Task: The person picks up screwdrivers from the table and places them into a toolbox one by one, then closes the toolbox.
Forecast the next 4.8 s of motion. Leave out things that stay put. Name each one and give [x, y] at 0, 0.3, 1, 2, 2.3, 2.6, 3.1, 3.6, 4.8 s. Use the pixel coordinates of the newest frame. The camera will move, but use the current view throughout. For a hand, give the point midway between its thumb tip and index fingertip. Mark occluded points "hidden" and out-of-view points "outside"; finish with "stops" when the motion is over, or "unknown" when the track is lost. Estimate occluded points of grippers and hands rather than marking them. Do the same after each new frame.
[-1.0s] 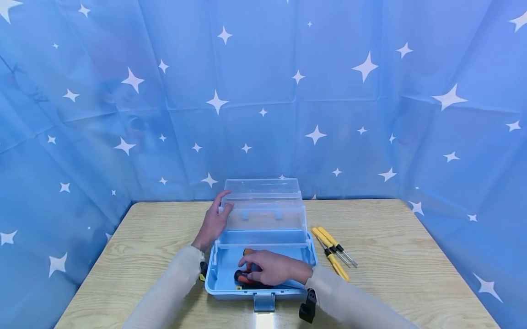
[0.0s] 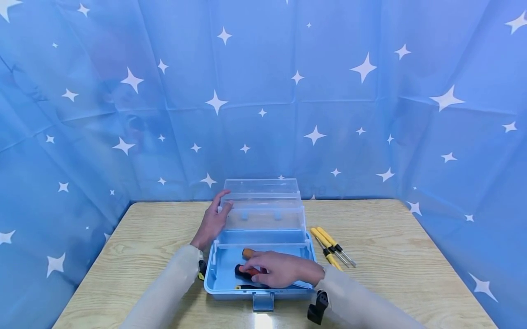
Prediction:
right hand: [253, 275] [256, 278] [295, 260] [331, 224] [336, 222] [339, 222] [336, 224] [332, 229] [335, 229]

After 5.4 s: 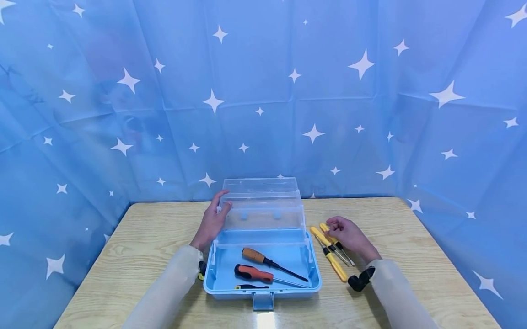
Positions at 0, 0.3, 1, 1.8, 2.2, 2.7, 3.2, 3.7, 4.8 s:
yellow screwdriver with black collar: [335, 241] [335, 241] [336, 240] [338, 237] [338, 236] [338, 232] [338, 229] [337, 226] [328, 219]
right hand: [334, 229] [334, 229] [333, 228] [336, 225] [335, 223] [335, 220] [334, 217] [333, 213] [324, 208]

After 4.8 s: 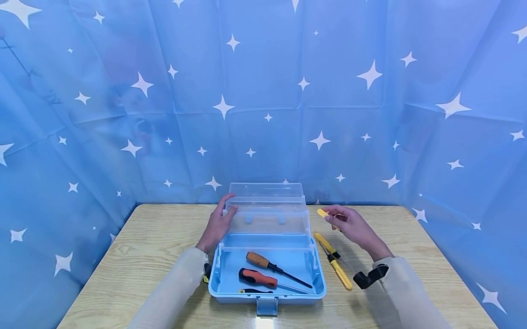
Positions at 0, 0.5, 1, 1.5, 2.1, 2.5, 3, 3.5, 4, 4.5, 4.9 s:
yellow screwdriver with black collar: [333, 225] [330, 217] [322, 211] [313, 206] [299, 199] [291, 195] [281, 197] [275, 200] [270, 204] [269, 208] [270, 209]
right hand: [330, 214] [328, 209] [321, 205] [312, 201] [298, 194] [289, 192] [279, 195] [271, 199] [267, 201] [267, 206] [267, 206]

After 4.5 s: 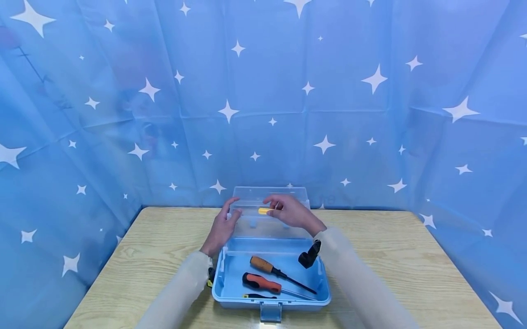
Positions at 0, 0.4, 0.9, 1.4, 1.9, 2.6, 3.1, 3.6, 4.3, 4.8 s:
right hand: [271, 210] [271, 210] [272, 212] [272, 213] [272, 213] [276, 206] [296, 196] [324, 199] [332, 222] [335, 231]

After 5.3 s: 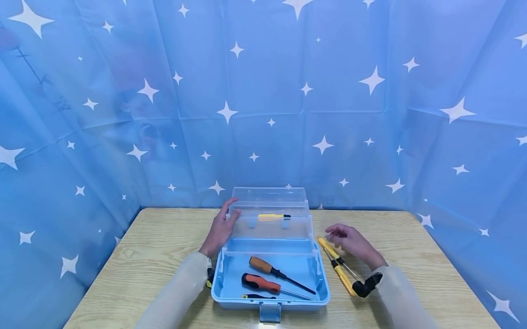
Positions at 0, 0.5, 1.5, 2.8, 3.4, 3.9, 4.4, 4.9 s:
yellow screwdriver with black collar: [335, 256] [335, 256] [338, 254] [340, 249] [341, 248] [341, 248] [342, 245] [343, 238]
right hand: [335, 235] [333, 242] [333, 242] [336, 236] [337, 235] [337, 234] [338, 232] [339, 224]

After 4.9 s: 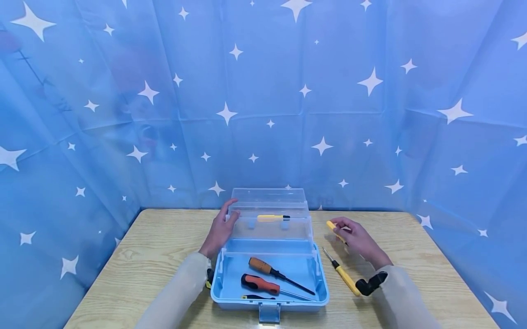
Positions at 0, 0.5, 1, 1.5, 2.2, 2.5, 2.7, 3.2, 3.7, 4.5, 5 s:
yellow screwdriver with black collar: [342, 239] [340, 233] [338, 228] [336, 223] [331, 217] [329, 215] [327, 214] [322, 210] [314, 208] [300, 204] [288, 202]
right hand: [339, 225] [338, 220] [335, 216] [334, 214] [328, 210] [326, 208] [325, 207] [321, 203] [312, 202] [296, 199] [285, 199]

